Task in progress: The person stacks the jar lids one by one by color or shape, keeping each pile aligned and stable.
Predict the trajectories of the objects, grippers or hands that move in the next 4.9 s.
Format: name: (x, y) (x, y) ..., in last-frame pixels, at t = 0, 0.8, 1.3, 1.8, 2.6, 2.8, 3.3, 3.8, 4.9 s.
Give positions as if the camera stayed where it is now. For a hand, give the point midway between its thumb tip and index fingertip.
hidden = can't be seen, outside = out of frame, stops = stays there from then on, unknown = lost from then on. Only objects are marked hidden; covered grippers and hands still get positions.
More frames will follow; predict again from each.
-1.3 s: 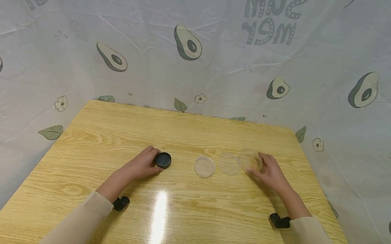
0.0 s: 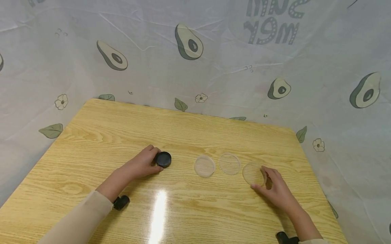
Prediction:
right hand: (261, 176) (259, 178) (259, 178) (259, 178) (251, 167) (247, 166) (236, 163) (231, 164) (233, 160)

